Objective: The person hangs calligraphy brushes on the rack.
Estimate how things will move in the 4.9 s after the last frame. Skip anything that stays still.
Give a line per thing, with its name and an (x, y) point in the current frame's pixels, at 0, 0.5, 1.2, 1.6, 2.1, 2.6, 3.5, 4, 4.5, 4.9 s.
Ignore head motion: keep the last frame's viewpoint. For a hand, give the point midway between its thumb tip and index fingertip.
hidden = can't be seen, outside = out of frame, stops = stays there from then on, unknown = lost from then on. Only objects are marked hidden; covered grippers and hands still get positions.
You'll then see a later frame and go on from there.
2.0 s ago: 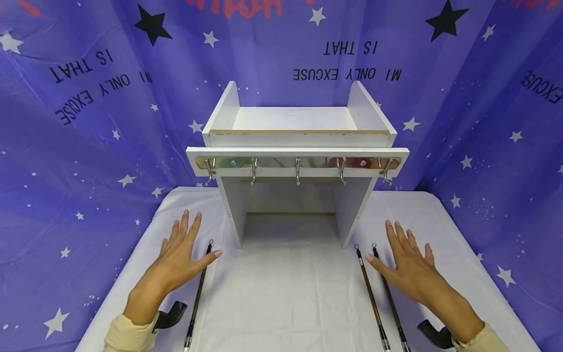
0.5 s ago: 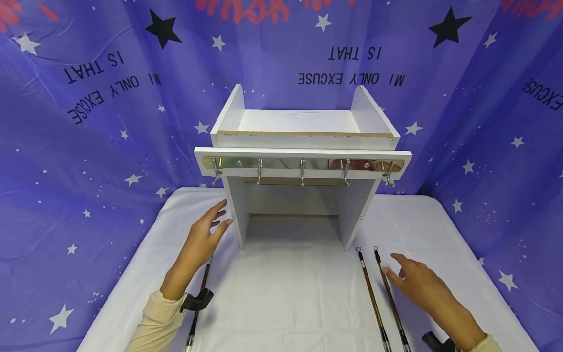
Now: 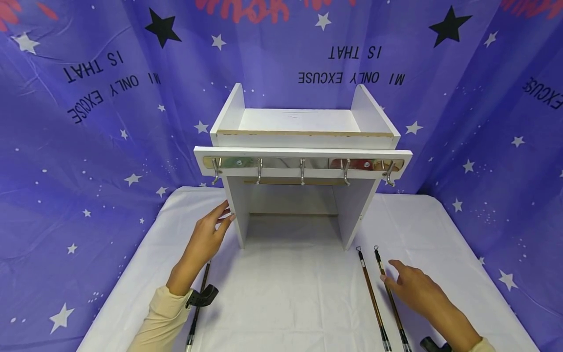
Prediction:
calligraphy brush with golden-brown and black handle: (391, 298) (391, 298) (391, 298) (391, 298) (391, 298) (393, 299) (393, 299) (393, 287) (392, 273) (394, 263)
right hand: (385, 271) (385, 274) (385, 280) (385, 284) (386, 287) (387, 288) (388, 287) (389, 275) (390, 260) (392, 250)

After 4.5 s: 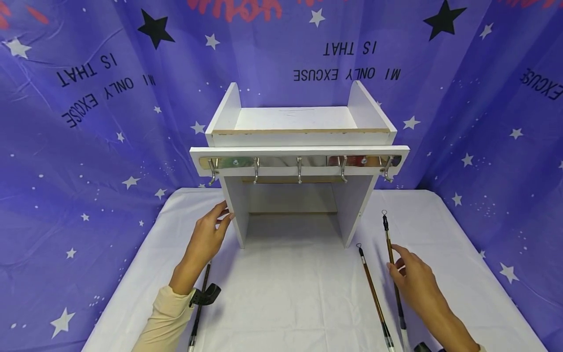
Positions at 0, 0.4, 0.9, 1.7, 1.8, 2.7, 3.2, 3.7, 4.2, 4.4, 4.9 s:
calligraphy brush with golden-brown and black handle: (392, 270) (393, 260) (390, 255) (379, 254) (377, 254) (364, 249) (360, 246) (356, 244) (354, 242) stops
right hand: (390, 256) (391, 246) (389, 245) (378, 244) (376, 244) (364, 242) (359, 240) (353, 237) (352, 235) stops

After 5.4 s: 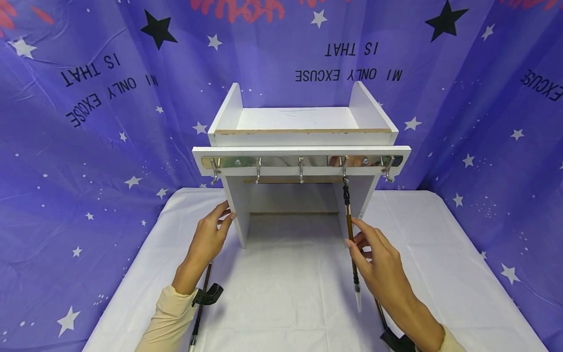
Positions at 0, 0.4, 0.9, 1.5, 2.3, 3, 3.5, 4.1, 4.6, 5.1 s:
calligraphy brush with golden-brown and black handle: (351, 238) (349, 235) (346, 229) (343, 224) (342, 222) (339, 221) (338, 220) (334, 217) stops
right hand: (350, 232) (348, 231) (346, 229) (342, 226) (340, 224) (339, 224) (336, 223) (337, 222) (344, 226) (358, 228)

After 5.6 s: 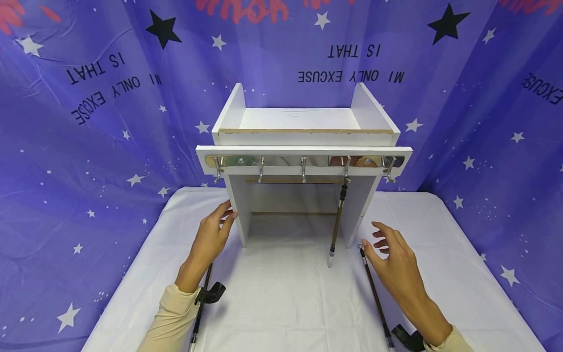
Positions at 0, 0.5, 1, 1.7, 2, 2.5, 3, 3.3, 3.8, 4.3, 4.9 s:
right hand: (368, 234) (372, 245) (371, 256) (369, 271) (368, 273) (368, 278) (368, 280) (370, 280) (371, 283) stops

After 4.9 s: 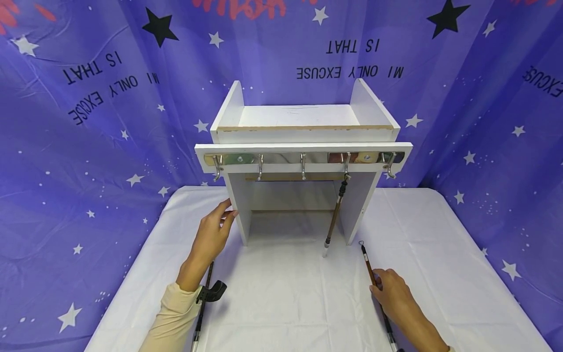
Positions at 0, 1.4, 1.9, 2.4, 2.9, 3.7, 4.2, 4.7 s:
calligraphy brush with reddish-brown handle and white label: (378, 293) (379, 293) (379, 288) (387, 272) (389, 257) (399, 244) (400, 240) (390, 238)
right hand: (373, 283) (374, 282) (375, 277) (384, 260) (389, 249) (402, 239) (402, 235) (392, 234)

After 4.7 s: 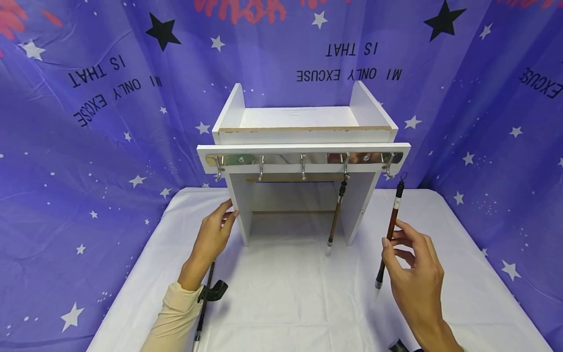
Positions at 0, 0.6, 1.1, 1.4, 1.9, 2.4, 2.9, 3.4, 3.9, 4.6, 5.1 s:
calligraphy brush with reddish-brown handle and white label: (389, 237) (363, 236) (344, 236) (335, 236) (326, 235) (319, 233) (314, 235) (312, 234) (312, 233) (308, 228) (307, 223)
right hand: (391, 233) (364, 233) (344, 233) (335, 234) (325, 232) (318, 232) (313, 233) (311, 232) (310, 231) (306, 227) (304, 224)

